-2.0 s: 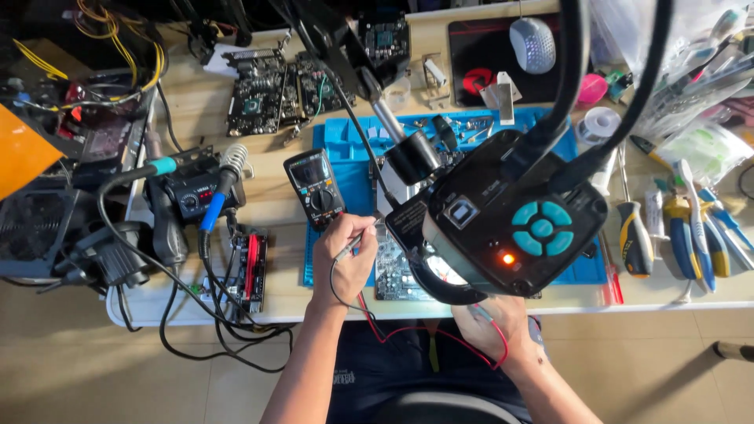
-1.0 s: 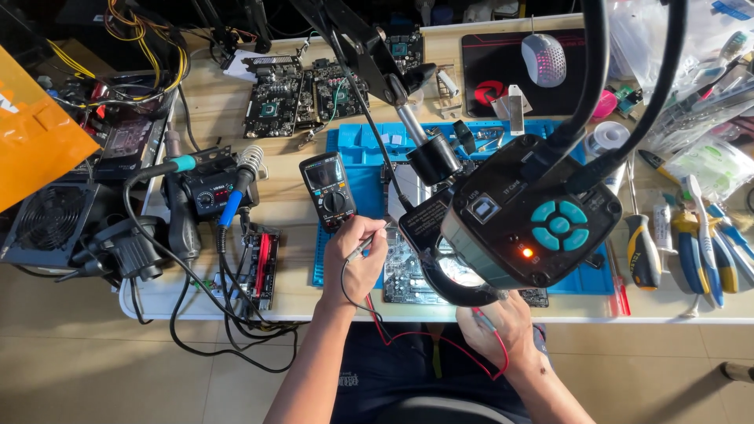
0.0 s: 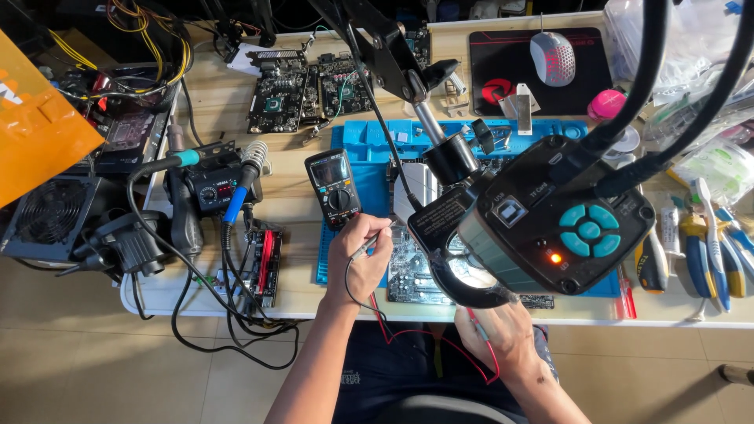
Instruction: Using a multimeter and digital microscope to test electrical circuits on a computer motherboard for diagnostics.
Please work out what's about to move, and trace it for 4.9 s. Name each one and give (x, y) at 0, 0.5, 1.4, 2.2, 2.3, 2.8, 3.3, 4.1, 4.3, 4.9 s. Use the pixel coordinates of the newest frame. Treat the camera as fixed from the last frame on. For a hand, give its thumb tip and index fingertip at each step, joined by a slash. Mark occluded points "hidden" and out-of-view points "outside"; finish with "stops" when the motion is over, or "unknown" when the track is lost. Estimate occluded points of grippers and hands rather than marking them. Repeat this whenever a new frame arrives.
red multimeter probe: (477, 324) (476, 325) (478, 325) (486, 319) stops
right hand: (469, 299)/(471, 312) (467, 298)/(473, 319) (469, 296)/(476, 320) (478, 294)/(484, 321) stops

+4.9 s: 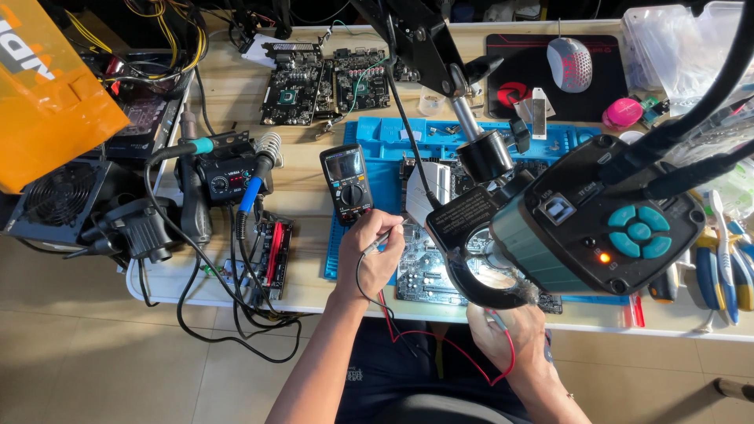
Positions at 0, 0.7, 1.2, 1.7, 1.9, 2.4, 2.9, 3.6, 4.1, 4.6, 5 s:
red multimeter probe: (496, 318) (495, 318) (495, 319) (494, 321) (507, 323) (532, 303) (563, 286) (570, 269) (573, 276) (575, 277) (568, 302)
right hand: (488, 298)/(495, 324) (488, 298)/(495, 324) (488, 299)/(494, 324) (487, 295)/(491, 318) (496, 296)/(500, 315) (528, 292)/(527, 290) (550, 279)/(561, 263) (553, 286)/(555, 259) (554, 279)/(559, 262) (555, 278)/(559, 261) (543, 289)/(539, 283)

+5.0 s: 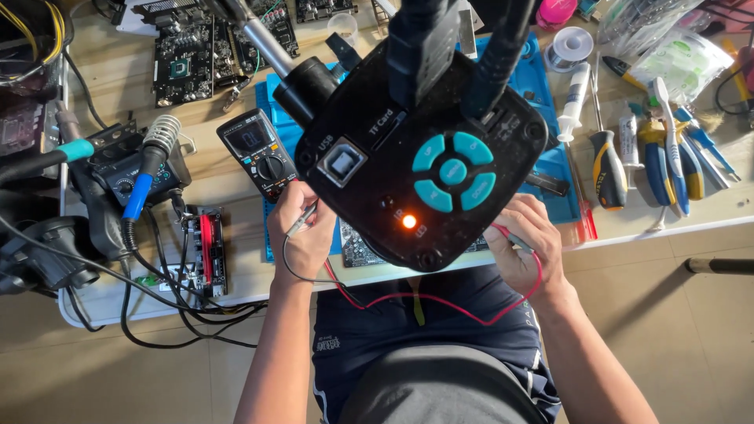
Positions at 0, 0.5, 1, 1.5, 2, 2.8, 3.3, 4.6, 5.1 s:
black multimeter probe: (303, 218) (291, 233) (292, 233) (288, 266) (339, 257) (429, 239) (388, 272) (341, 227) (335, 221)
red multimeter probe: (512, 238) (521, 257) (523, 263) (519, 232) (515, 204) (514, 227) (517, 225) (512, 206) (502, 200)
digital microscope with teal buttons: (422, 157) (422, 157) (422, 157) (422, 157) (352, 180) (489, 110) (478, 121) stops
motherboard with silver heatsink: (365, 245) (365, 245) (365, 245) (365, 245) (365, 245) (365, 245) (365, 245) (416, 199) (408, 198)
left hand: (319, 201)/(319, 198) (323, 189)/(317, 175) (308, 179)/(308, 178) (291, 214)/(301, 227) (349, 251)/(354, 218) (444, 198)/(457, 189) (431, 220)/(408, 177) (343, 204)/(331, 197) (334, 200)/(324, 193)
right hand: (485, 230)/(482, 224) (492, 240)/(489, 242) (494, 233)/(494, 235) (504, 246)/(517, 217) (500, 242)/(503, 205) (505, 242)/(510, 214) (495, 255)/(507, 206) (498, 251)/(503, 225) (488, 249)/(497, 230)

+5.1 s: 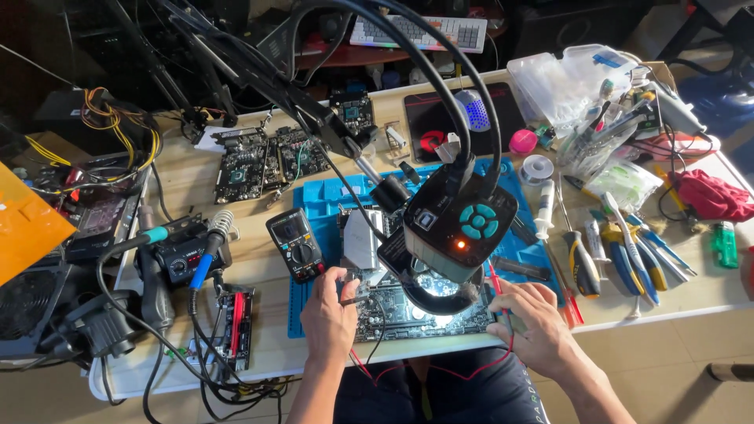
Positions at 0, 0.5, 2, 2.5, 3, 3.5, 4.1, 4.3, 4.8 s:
black multimeter probe: (351, 300) (349, 295) (343, 287) (336, 315) (403, 334) (429, 310) stops
motherboard with silver heatsink: (415, 279) (412, 272) (412, 260) (414, 260) (420, 273) stops
left hand: (351, 282)/(343, 276) (347, 278)/(340, 270) (348, 271)/(341, 264) (338, 283)/(328, 270) (443, 295)/(421, 247) (441, 268)/(437, 255) (450, 267)/(439, 255) stops
right hand: (488, 331)/(494, 313) (485, 324)/(498, 312) (485, 315)/(498, 309) stops

